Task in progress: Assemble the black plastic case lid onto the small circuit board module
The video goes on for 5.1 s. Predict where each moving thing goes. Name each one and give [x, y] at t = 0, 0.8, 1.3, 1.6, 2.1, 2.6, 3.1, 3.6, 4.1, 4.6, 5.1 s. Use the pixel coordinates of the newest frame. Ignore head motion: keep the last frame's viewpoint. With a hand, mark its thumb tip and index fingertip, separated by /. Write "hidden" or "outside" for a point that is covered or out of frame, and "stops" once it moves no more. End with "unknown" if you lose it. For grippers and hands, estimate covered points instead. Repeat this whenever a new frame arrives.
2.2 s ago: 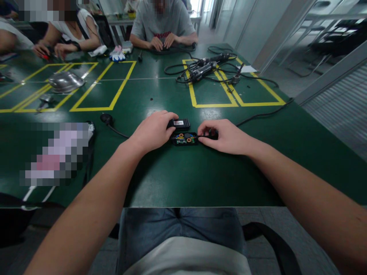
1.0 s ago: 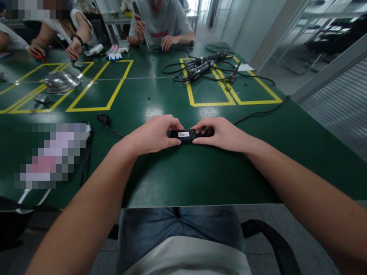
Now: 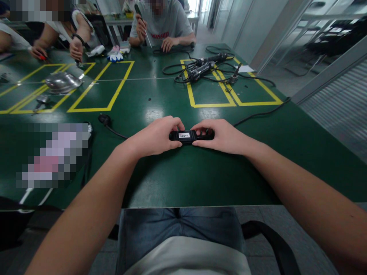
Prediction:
black plastic case lid with white label: [184, 136] [184, 136] [184, 136] [184, 136] [184, 136] [184, 136] [184, 136] [184, 135] [184, 133] [185, 129] [185, 127]
left hand: [179, 144]/[182, 134] [178, 144]/[182, 134] [179, 144]/[182, 135] [177, 145]/[181, 135] [178, 144]/[181, 135] [178, 144]/[181, 135] [179, 143]/[182, 135] [180, 142]/[182, 134] [181, 139]/[185, 133] [183, 129]/[183, 135] [181, 125]/[179, 130]

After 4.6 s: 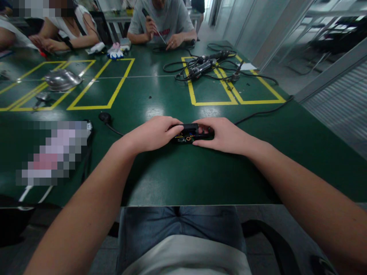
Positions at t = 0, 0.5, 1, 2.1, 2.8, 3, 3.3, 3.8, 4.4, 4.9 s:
left hand: [184, 128]/[183, 133] [181, 124]/[179, 128] [180, 121]/[179, 124] [170, 124]/[176, 122] [168, 122]/[174, 120] [168, 123]/[175, 121] [168, 123]/[175, 122] [169, 123]/[175, 122] [169, 140]/[169, 139] [171, 138]/[171, 138]
right hand: [192, 144]/[189, 132] [192, 144]/[189, 131] [192, 144]/[188, 127] [192, 144]/[185, 121] [191, 143]/[185, 119] [191, 143]/[185, 119] [192, 143]/[185, 119] [191, 143]/[185, 119] [195, 138]/[196, 137] [194, 138]/[195, 137]

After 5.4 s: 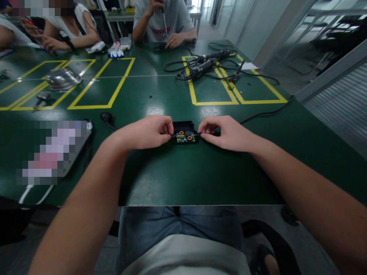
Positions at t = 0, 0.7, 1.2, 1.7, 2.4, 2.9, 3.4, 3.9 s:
left hand: [167, 138]/[170, 138] [166, 139]/[168, 142] [166, 139]/[167, 141] [163, 138]/[165, 139] [167, 125]/[168, 131] [167, 122]/[166, 129] [169, 121]/[168, 126] [168, 119]/[169, 124]
right hand: [199, 136]/[198, 137] [198, 137]/[198, 139] [196, 137]/[195, 138] [194, 138]/[194, 138] [193, 124]/[192, 134] [196, 119]/[190, 128] [196, 117]/[191, 126] [199, 117]/[194, 124]

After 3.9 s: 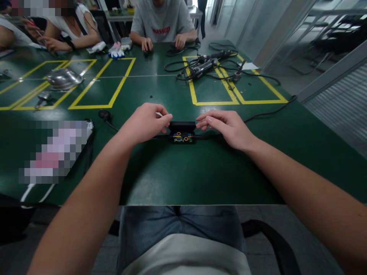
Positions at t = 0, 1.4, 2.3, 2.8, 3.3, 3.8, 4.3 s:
black plastic case lid with white label: [183, 127] [183, 135] [178, 122] [180, 120] [181, 125] [183, 126] [173, 120]
left hand: [169, 119]/[169, 124] [180, 143]/[179, 133] [178, 128]/[177, 125] [175, 119]/[176, 122] [173, 116]/[171, 126] [173, 124]/[175, 121] [162, 115]/[169, 112]
right hand: [200, 118]/[194, 124] [190, 141]/[189, 134] [192, 143]/[192, 124] [195, 139]/[197, 136] stops

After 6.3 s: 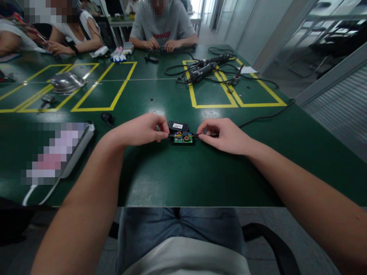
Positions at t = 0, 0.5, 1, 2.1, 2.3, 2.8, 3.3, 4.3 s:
black plastic case lid with white label: [178, 126] [178, 126] [178, 126] [178, 126] [178, 126] [178, 127] [176, 126] [183, 137]
left hand: [165, 137]/[165, 138] [164, 137]/[164, 138] [164, 138]/[165, 140] [165, 139]/[164, 140] [165, 139]/[165, 140] [166, 127]/[172, 127] [175, 129]/[179, 124] [181, 143]/[185, 136]
right hand: [197, 138]/[198, 138] [196, 138]/[197, 138] [196, 138]/[195, 139] [196, 139]/[194, 141] [196, 139]/[194, 141] [195, 142]/[193, 141] [194, 147]/[194, 136] [190, 145]/[187, 138]

